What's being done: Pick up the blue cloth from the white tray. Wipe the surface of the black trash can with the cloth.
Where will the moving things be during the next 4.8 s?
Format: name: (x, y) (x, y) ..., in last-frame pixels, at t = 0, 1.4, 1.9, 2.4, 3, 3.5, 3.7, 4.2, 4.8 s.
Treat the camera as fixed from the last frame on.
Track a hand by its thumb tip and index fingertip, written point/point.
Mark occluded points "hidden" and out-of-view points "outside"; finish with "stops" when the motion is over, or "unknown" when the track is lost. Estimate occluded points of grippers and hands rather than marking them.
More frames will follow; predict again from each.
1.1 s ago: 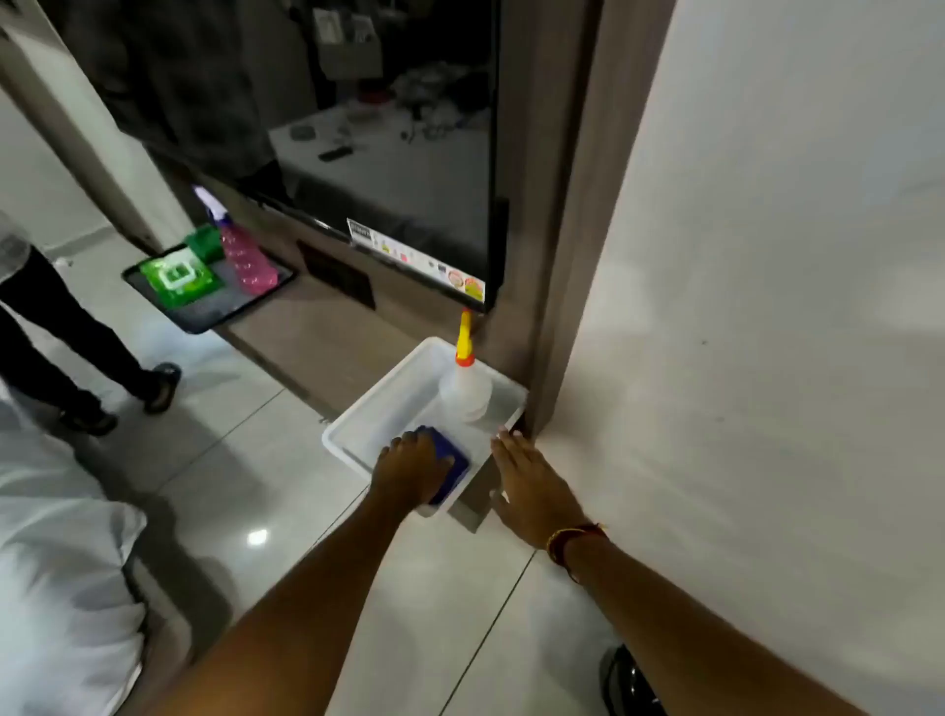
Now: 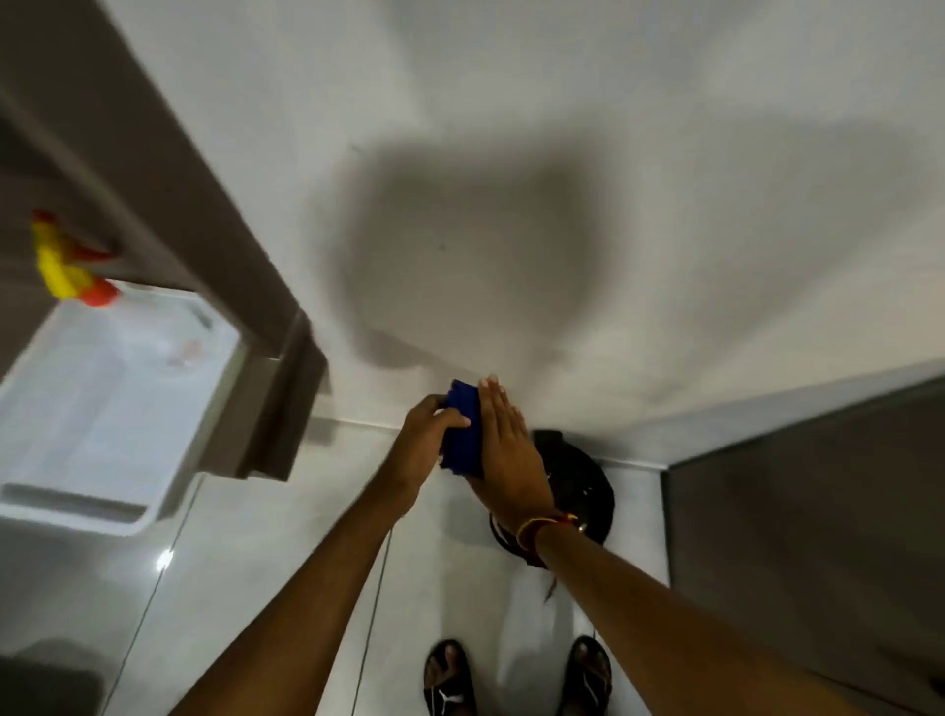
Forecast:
blue cloth: (464, 428) (580, 537) (574, 517) (568, 467) (562, 467) (558, 490) (554, 514) (561, 506) (541, 500)
left hand: (462, 426)/(464, 413) (559, 548)/(527, 481) (561, 545)/(527, 480) (540, 557)/(525, 479) (539, 557)/(524, 480) (542, 555)/(525, 480) (541, 548)/(524, 480) (535, 550)/(524, 479) (559, 512)/(544, 482)
right hand: (450, 461)/(484, 388) (571, 554)/(581, 522) (569, 537)/(569, 503) (562, 481)/(563, 448) (555, 482)/(557, 449) (551, 506)/(553, 473) (545, 535)/(542, 500) (550, 528)/(554, 492) (572, 483)/(582, 460)

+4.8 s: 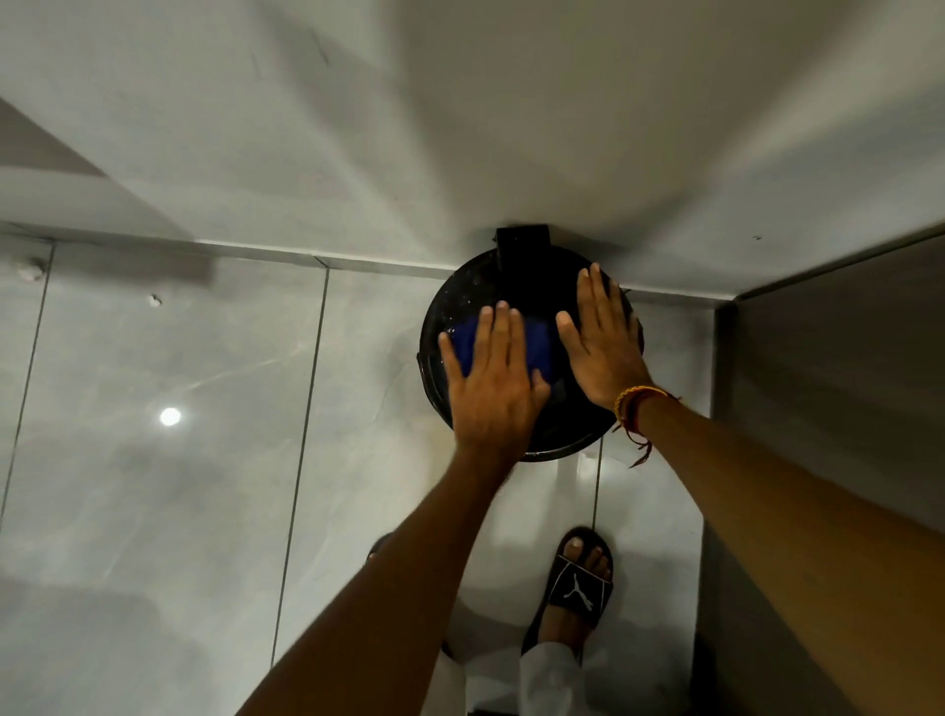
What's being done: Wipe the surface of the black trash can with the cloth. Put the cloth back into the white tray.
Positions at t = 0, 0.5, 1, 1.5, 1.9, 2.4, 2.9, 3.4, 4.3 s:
blue cloth: (501, 351) (478, 294) (480, 304) (460, 424) (455, 345) (540, 440) (458, 313) (430, 390) hidden
left hand: (535, 370)/(508, 319) (498, 295)/(469, 254) (508, 313)/(479, 253) (491, 426)/(441, 376) (490, 351)/(454, 298) (561, 462)/(565, 416) (477, 305)/(447, 264) (462, 384)/(417, 376) unknown
right hand: (564, 317)/(586, 274) (546, 326)/(583, 277) (548, 326)/(581, 277) (545, 329)/(582, 277) (542, 326)/(580, 278) (544, 327)/(581, 278) (539, 326)/(578, 279) (511, 312)/(560, 271) unknown

